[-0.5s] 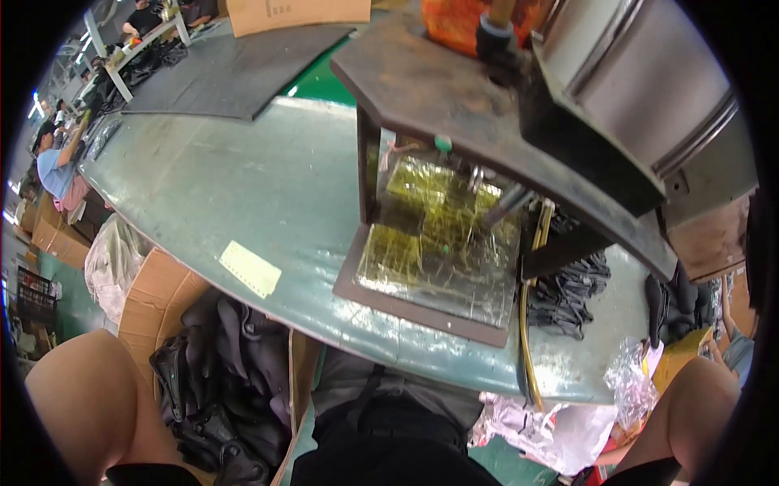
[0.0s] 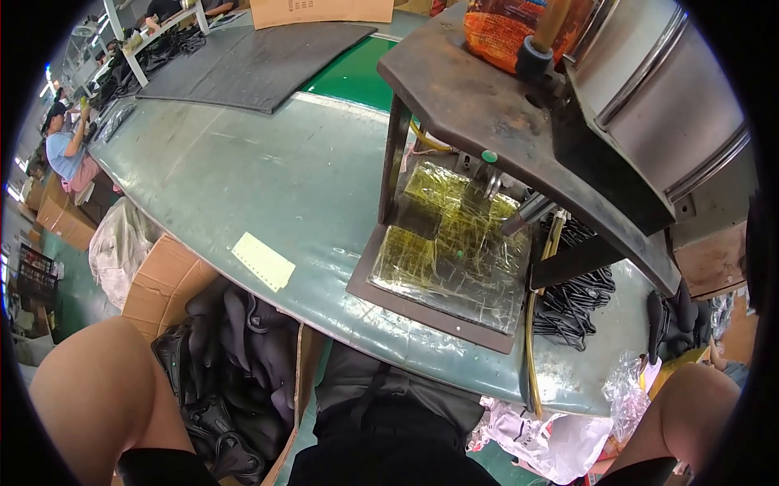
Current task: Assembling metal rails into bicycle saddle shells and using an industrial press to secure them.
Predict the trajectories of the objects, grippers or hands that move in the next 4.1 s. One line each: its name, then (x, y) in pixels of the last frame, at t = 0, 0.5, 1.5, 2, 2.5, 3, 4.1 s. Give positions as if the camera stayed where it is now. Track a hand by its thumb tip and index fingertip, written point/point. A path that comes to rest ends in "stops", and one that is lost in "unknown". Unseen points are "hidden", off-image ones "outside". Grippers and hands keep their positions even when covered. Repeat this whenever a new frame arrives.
black bicycle saddle shell: hidden hidden (212, 296) (444, 325) (443, 352) (454, 387) (451, 397)
black metal saddle rail: hidden hidden hidden (568, 369) (509, 392) (462, 410) (448, 416)

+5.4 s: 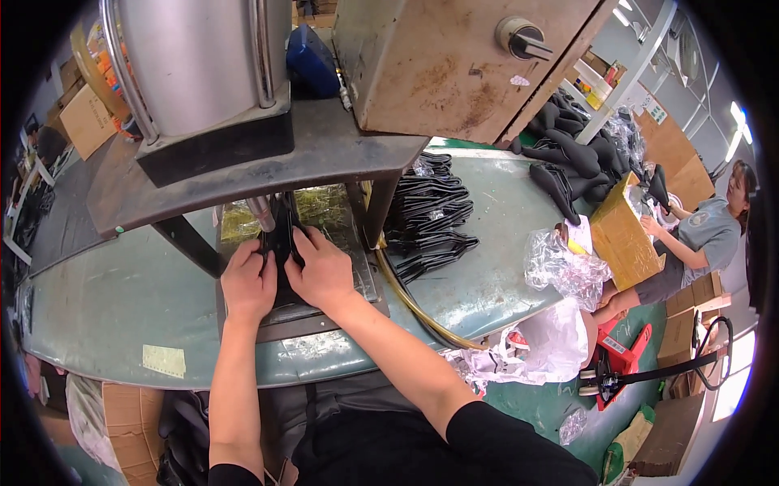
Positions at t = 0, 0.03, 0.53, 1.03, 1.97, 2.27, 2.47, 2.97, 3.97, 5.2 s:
black bicycle saddle shell: (284, 253) (283, 252) (284, 271) (301, 305) hidden hidden hidden hidden hidden hidden
black bicycle saddle shell: hidden hidden hidden hidden hidden hidden hidden hidden (235, 336) (295, 366)
black metal saddle rail: hidden hidden hidden hidden hidden hidden hidden hidden (443, 264) (369, 368)
left hand: (269, 257)/(262, 264) (269, 258)/(262, 265) (272, 272)/(253, 254) (271, 304)/(264, 280) (157, 413)/(153, 410) (239, 450)/(234, 455) (261, 436)/(261, 444) (244, 446)/(241, 455) (271, 403)/(252, 393) (257, 355)/(260, 333)
right hand: (292, 261)/(295, 232) (292, 261)/(296, 231) (286, 267)/(314, 229) (339, 290)/(330, 252) (461, 187)/(467, 174) (458, 259)/(444, 228) (474, 267)/(455, 230) (473, 272)/(462, 233) (475, 272)/(463, 246) (386, 361)/(376, 338)

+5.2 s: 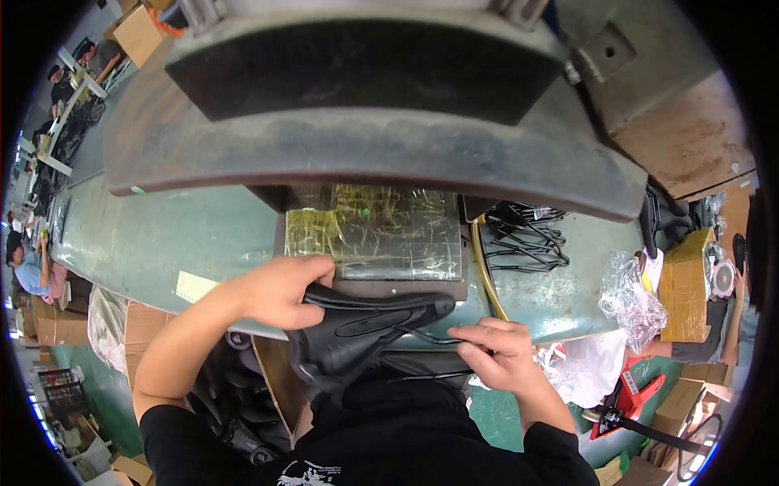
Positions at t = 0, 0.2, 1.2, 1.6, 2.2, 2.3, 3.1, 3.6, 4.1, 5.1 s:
black bicycle saddle shell: (353, 333) (379, 342) (396, 362) (394, 373) (395, 377) (395, 374) (370, 227) (372, 209) (378, 270) hidden
black metal saddle rail: (436, 356) (409, 372) (413, 394) (405, 404) (398, 410) (399, 408) (375, 211) (374, 195) hidden hidden
left hand: (313, 313)/(320, 287) (323, 345)/(344, 314) (350, 378)/(369, 343) (364, 387)/(387, 351) (374, 388)/(394, 354) (371, 387)/(389, 353) (358, 227)/(349, 231) (359, 223)/(345, 213) (349, 264)/(349, 233) (189, 359)/(185, 353)
right hand: (454, 353)/(454, 327) (431, 358)/(426, 345) (431, 386)/(428, 376) (403, 400)/(402, 390) (397, 403)/(393, 395) (393, 401)/(388, 391) (388, 234)/(401, 198) (384, 224)/(414, 184) (441, 272)/(437, 227) (575, 207)/(578, 195)

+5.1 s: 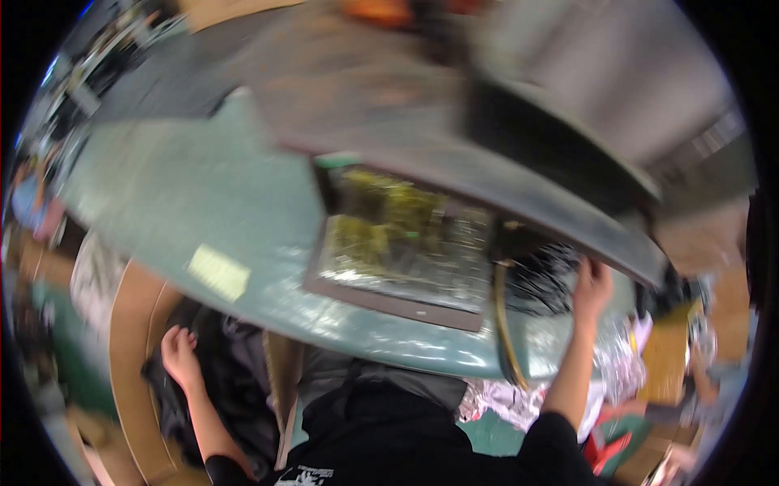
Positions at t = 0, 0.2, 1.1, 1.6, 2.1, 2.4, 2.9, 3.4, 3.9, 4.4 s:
black bicycle saddle shell: hidden (182, 356) (207, 345) (397, 326) (427, 356) (423, 373) (425, 378) (428, 382) (429, 370) (422, 259)
black metal saddle rail: hidden hidden (583, 309) (535, 338) (444, 390) (438, 400) (433, 410) (430, 414) (429, 394) (431, 241)
left hand: (184, 335)/(180, 327) (193, 379)/(177, 376) (201, 327)/(183, 328) (387, 315)/(408, 270) (402, 351)/(391, 326) (396, 371)/(388, 349) (395, 382)/(413, 359) (405, 388)/(423, 365) (394, 362)/(409, 340) (415, 255)/(405, 251)
right hand: (588, 269)/(593, 259) (571, 315)/(574, 281) (580, 339)/(591, 307) (527, 367)/(544, 328) (463, 382)/(465, 367) (457, 390)/(457, 379) (453, 401)/(452, 390) (439, 405)/(438, 395) (434, 371)/(437, 352) (438, 262)/(461, 228)

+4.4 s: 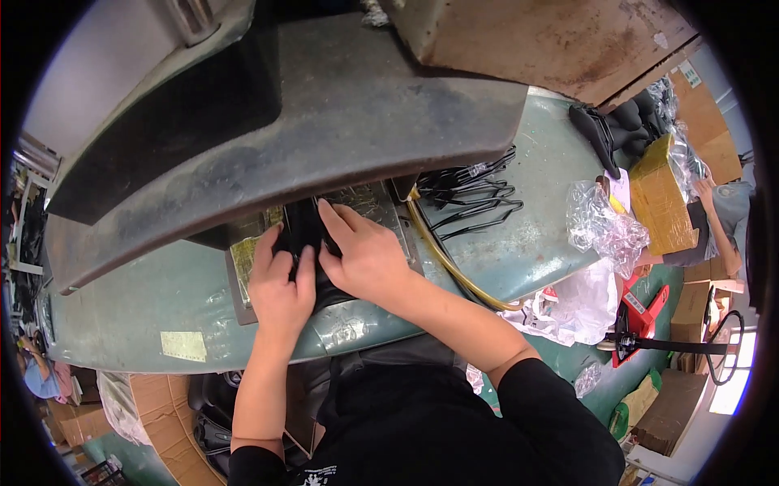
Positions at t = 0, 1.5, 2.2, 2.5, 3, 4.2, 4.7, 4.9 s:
black bicycle saddle shell: (307, 249) (525, 214) hidden hidden hidden hidden hidden hidden
black bicycle saddle shell: hidden hidden (208, 425) (220, 429) (214, 414) (360, 327) (375, 352) (370, 357)
black metal saddle rail: hidden hidden hidden hidden (485, 224) (388, 353) (397, 378) (391, 388)
left hand: (298, 249)/(288, 251) (327, 320)/(335, 296) (199, 424)/(193, 425) (246, 429)/(233, 444) (213, 429)/(221, 426) (333, 333)/(318, 303) (347, 368)/(342, 338) (340, 374)/(343, 346)
right hand: (324, 242)/(325, 199) (475, 245)/(492, 218) (510, 204)/(492, 174) (513, 219)/(494, 178) (499, 257)/(495, 216) (410, 336)/(399, 324) (408, 365)/(396, 355) (410, 375)/(391, 368)

